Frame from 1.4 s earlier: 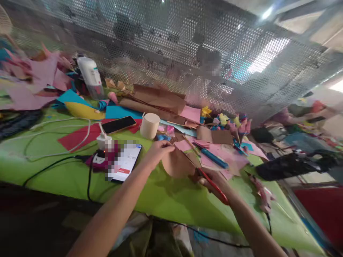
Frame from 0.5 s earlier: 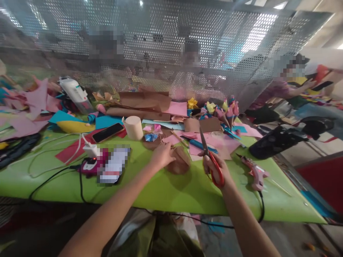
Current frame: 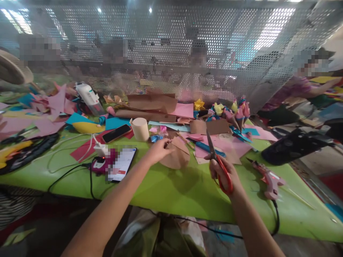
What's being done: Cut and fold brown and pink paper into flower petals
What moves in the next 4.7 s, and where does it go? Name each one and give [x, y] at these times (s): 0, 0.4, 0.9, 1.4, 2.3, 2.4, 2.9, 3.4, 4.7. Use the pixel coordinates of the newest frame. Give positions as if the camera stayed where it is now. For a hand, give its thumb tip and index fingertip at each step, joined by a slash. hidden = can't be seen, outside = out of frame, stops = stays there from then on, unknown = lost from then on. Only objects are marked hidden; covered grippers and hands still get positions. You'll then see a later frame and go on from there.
red-handled scissors: [218, 161] [217, 160] [218, 160] [216, 161] [216, 155] [214, 153] [207, 149] [199, 154] [196, 161]
rounded brown paper piece: [180, 151] [174, 155] [176, 155] [178, 154] [185, 145] [184, 145] [186, 143] [180, 146] [169, 144]
brown paper offcut: [171, 157] [153, 151] [149, 154] stops
left hand: [174, 150]/[174, 145] [150, 143]/[149, 143] [178, 168]/[177, 147] [179, 161]/[178, 146] [179, 143]/[178, 141] [180, 144]/[178, 143] [182, 151]/[177, 144] [176, 142]/[174, 142] [165, 137]/[165, 137]
right hand: [210, 161]/[206, 159] [210, 161]/[206, 160] [210, 160]/[205, 160] [209, 160]/[204, 161] [202, 160]/[208, 152] [197, 162]/[205, 151] [192, 148]/[199, 142] [185, 153]/[189, 150] [187, 166]/[186, 165]

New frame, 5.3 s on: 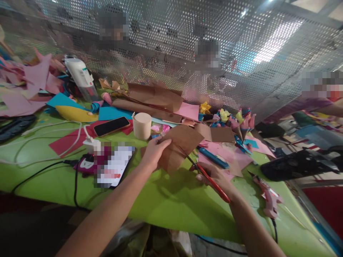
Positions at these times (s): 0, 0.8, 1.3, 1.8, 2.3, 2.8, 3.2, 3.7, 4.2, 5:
rounded brown paper piece: [178, 148] [178, 148] [178, 149] [177, 149] [177, 150] [177, 150] [177, 154] [177, 155] [177, 156] [177, 162]
left hand: [173, 140]/[172, 138] [171, 139]/[170, 139] [169, 140]/[169, 140] [169, 140]/[170, 141] [169, 140]/[170, 140] [169, 140]/[170, 141] [173, 142]/[172, 145] [174, 142]/[175, 144] [172, 143]/[170, 147] [176, 146]/[174, 152]

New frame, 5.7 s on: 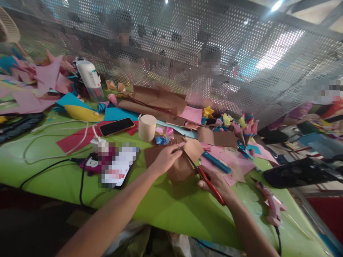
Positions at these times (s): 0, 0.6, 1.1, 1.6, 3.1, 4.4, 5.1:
red-handled scissors: [202, 172] [201, 172] [229, 158] [226, 144] [221, 146] stops
rounded brown paper piece: [180, 167] [181, 168] [176, 160] [173, 158] [181, 150] [183, 154] [185, 150]
curled brown paper piece: [193, 149] [192, 153] [198, 157] [198, 157] [206, 147] [190, 148] hidden
left hand: [183, 151]/[186, 153] [185, 152]/[189, 154] [177, 146]/[177, 145] [177, 142]/[173, 142] [178, 148]/[176, 143] [185, 148]/[187, 146] [180, 148]/[177, 145]
right hand: [195, 183]/[195, 178] [192, 181]/[198, 180] [222, 159]/[223, 151] [224, 144]/[219, 137] [203, 154]/[204, 153] [196, 157]/[190, 144] [199, 153]/[199, 146]

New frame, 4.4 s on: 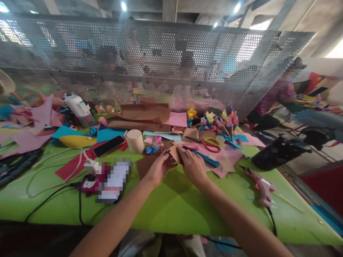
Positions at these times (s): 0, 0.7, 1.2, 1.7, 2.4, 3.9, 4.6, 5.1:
rounded brown paper piece: [171, 158] [172, 155] [176, 160] [185, 154] [181, 169] [179, 158] [175, 161] [178, 167]
brown paper offcut: [145, 166] [145, 166] [145, 166] [151, 166] [160, 158] [163, 150] [165, 151] [165, 153]
left hand: [170, 153]/[174, 151] [167, 154]/[166, 152] [169, 155]/[169, 157] [153, 166]/[150, 159] [161, 156]/[159, 155] [162, 153]/[162, 153] [168, 154]/[169, 152] [159, 151]/[160, 150]
right hand: [185, 159]/[178, 148] [185, 155]/[186, 148] [183, 158]/[185, 161] [191, 155]/[192, 155] [189, 162]/[190, 163] [187, 158]/[189, 160] [183, 161]/[185, 162] [184, 164]/[187, 166]

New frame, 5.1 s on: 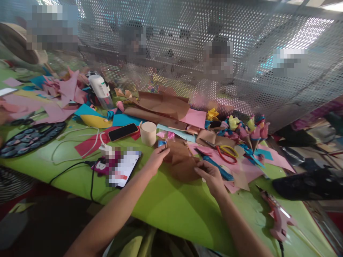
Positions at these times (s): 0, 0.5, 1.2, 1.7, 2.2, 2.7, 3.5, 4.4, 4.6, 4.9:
rounded brown paper piece: [186, 169] [185, 179] [187, 166] [186, 166] [186, 166] [211, 152] [214, 151] [213, 152] stops
brown paper offcut: [177, 152] [172, 153] [175, 169] [175, 169] [175, 169] [172, 163] [174, 157] [169, 133] stops
left hand: [171, 149]/[171, 146] [168, 149]/[170, 144] [179, 159]/[181, 160] [180, 163]/[180, 162] [179, 160]/[179, 158] [167, 158]/[170, 145] [167, 156]/[167, 155] [174, 138]/[170, 128] [172, 147]/[173, 136] [166, 152]/[172, 150]
right hand: [194, 168]/[196, 170] [191, 173]/[192, 173] [197, 165]/[199, 166] [196, 164]/[197, 166] [197, 163]/[194, 165] [221, 155]/[219, 156] stops

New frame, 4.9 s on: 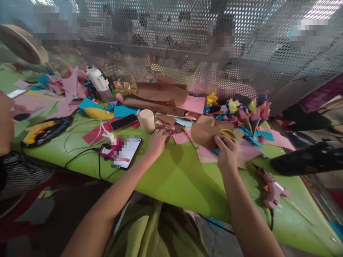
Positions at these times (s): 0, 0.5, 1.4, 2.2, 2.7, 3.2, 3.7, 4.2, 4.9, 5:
left hand: [164, 138]/[170, 136] [205, 221]/[205, 190] [180, 170]/[182, 162] [194, 172]/[198, 164] [193, 166]/[196, 164] [195, 160]/[196, 162] [195, 160]/[195, 161] [196, 158]/[195, 158] [195, 165]/[197, 167] [192, 164]/[196, 164]

